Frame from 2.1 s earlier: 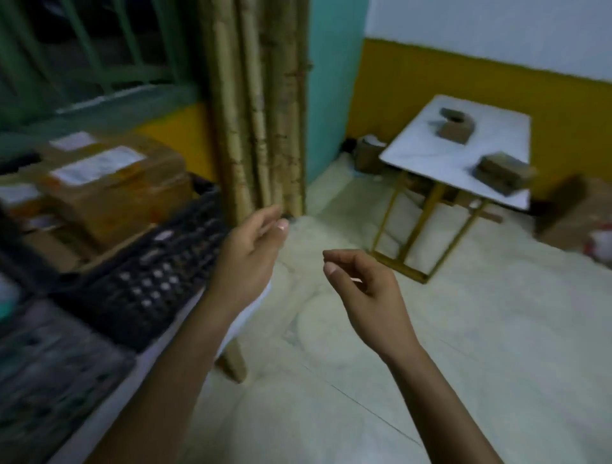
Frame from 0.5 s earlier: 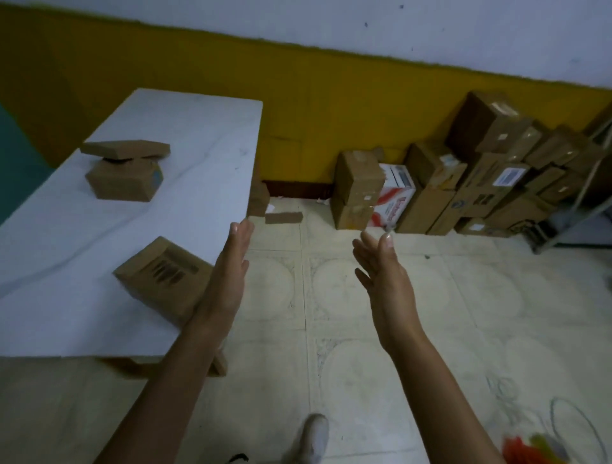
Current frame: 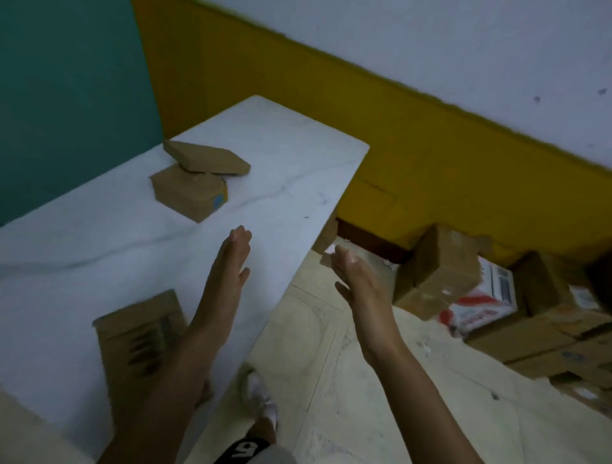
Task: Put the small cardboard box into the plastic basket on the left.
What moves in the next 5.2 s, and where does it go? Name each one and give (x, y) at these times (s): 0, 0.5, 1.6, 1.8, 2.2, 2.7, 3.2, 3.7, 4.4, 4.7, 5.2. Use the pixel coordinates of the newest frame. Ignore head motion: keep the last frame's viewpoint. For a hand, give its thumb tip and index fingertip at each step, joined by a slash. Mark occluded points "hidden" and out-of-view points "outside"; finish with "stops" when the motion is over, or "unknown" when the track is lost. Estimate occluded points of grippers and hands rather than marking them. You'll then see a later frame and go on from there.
flat cardboard box with white label: (206, 158) (206, 158) (227, 149) (240, 148) (239, 166) (244, 159) (228, 170) (219, 262) outside outside hidden
left hand: (233, 234)/(246, 222) (203, 175)/(205, 171) (192, 141)/(197, 135) (217, 166)/(200, 152) (254, 191)/(203, 198) (266, 187)/(260, 170) (293, 185)/(278, 199) (315, 270)/(277, 293) outside outside unknown
right hand: (348, 257)/(332, 241) (285, 161)/(271, 179) (257, 128)/(249, 115) (269, 106)/(256, 98) (285, 98)/(266, 105) (266, 113)/(258, 89) (246, 122)/(225, 98) (221, 199)/(177, 157) outside unknown

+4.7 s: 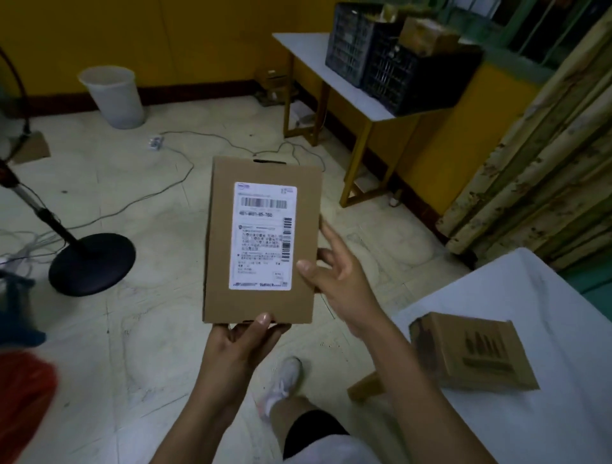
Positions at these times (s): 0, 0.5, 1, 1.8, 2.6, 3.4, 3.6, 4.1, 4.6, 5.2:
flat cardboard box with white label: (262, 240) (263, 110) (280, 79) (325, 34) (391, 2) (398, 20) (398, 20) hidden hidden hidden
left hand: (268, 319)/(259, 287) (245, 129)/(231, 117) (257, 86)/(253, 81) (304, 26)/(303, 15) outside outside outside (374, 27)/(382, 20) (369, 98)/(378, 93) (396, 230)/(414, 245)
right hand: (296, 260)/(319, 212) (286, 141)/(297, 113) (285, 94)/(294, 76) (323, 30)/(330, 27) outside outside outside (357, 30)/(365, 30) (338, 86)/(341, 87) (353, 208)/(359, 242)

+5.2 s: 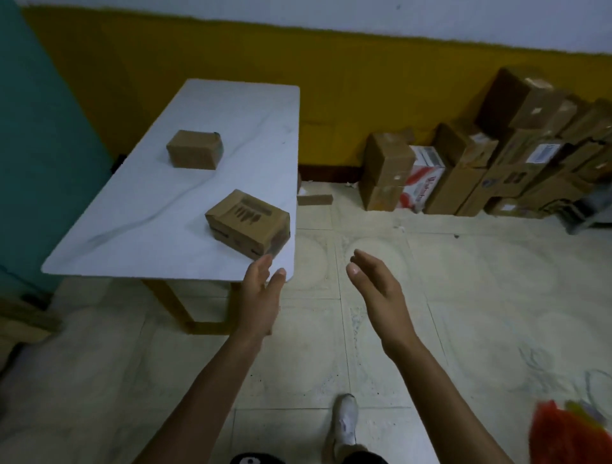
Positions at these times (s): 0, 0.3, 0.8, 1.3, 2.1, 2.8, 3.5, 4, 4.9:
cardboard box with dark print and red-cornered label: (248, 224) (248, 224) (249, 214) (208, 167) (252, 126) (256, 121) (263, 294) outside hidden
left hand: (280, 265)/(271, 250) (279, 249)/(265, 246) (229, 218)/(238, 227) (186, 168)/(175, 178) (269, 104)/(244, 129) (288, 128)/(262, 134) (344, 286)/(305, 329) outside unknown
right hand: (350, 265)/(353, 245) (329, 221)/(328, 216) (270, 185)/(266, 197) (227, 126)/(214, 126) (251, 94)/(253, 118) (277, 119)/(251, 120) (313, 253)/(243, 276) outside unknown

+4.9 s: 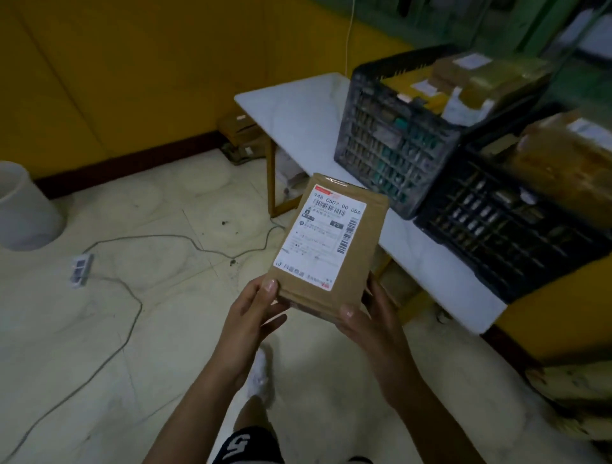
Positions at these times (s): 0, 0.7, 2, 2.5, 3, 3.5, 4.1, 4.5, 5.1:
cardboard box with dark print and red-cornered label: (328, 244) (382, 27) (475, 1) outside hidden hidden hidden hidden hidden
left hand: (271, 284)/(285, 275) (350, 44)/(354, 54) (469, 41)/(470, 20) (519, 12)/outside outside unknown
right hand: (341, 315)/(353, 264) (393, 60)/(401, 57) (507, 22)/(520, 29) (547, 35)/(539, 42) outside unknown

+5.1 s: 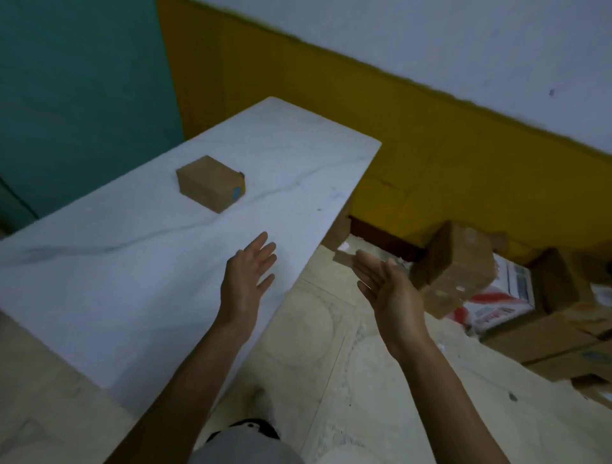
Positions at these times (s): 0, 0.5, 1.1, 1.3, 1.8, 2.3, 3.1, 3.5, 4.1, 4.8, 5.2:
small cardboard box with blue sticker: (210, 183) (210, 183) (209, 171) (208, 168) (197, 187) (160, 201) (77, 406) outside hidden hidden hidden
left hand: (242, 250)/(268, 234) (198, 197)/(213, 199) (215, 157)/(200, 159) (206, 162)/(185, 149) (181, 160)/(156, 166) (146, 190)/(123, 190) (184, 396)/(120, 445) unknown
right hand: (389, 260)/(358, 254) (285, 177)/(270, 180) (241, 152)/(234, 150) (231, 128)/(220, 127) (215, 151)/(199, 148) (208, 188)/(192, 221) (176, 349)/(113, 351) outside unknown

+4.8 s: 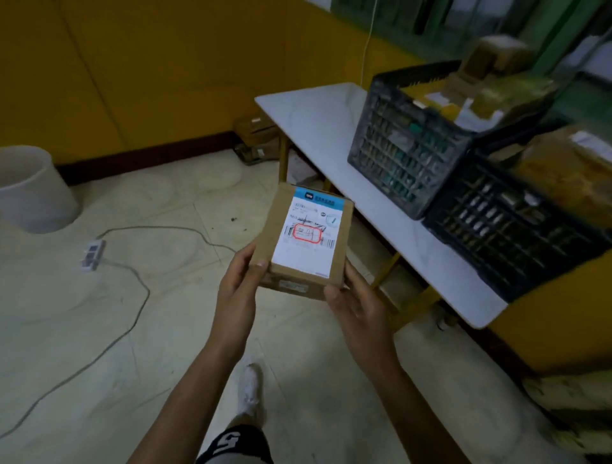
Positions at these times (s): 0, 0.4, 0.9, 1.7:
small cardboard box with blue sticker: (304, 240) (346, 110) (418, 33) (435, 41)
left hand: (264, 255)/(270, 237) (311, 112)/(318, 99) (391, 27)/(398, 25) (433, 43)/(442, 28)
right hand: (324, 287)/(331, 255) (343, 150)/(362, 140) (419, 58)/(437, 49) (424, 65)/(425, 65)

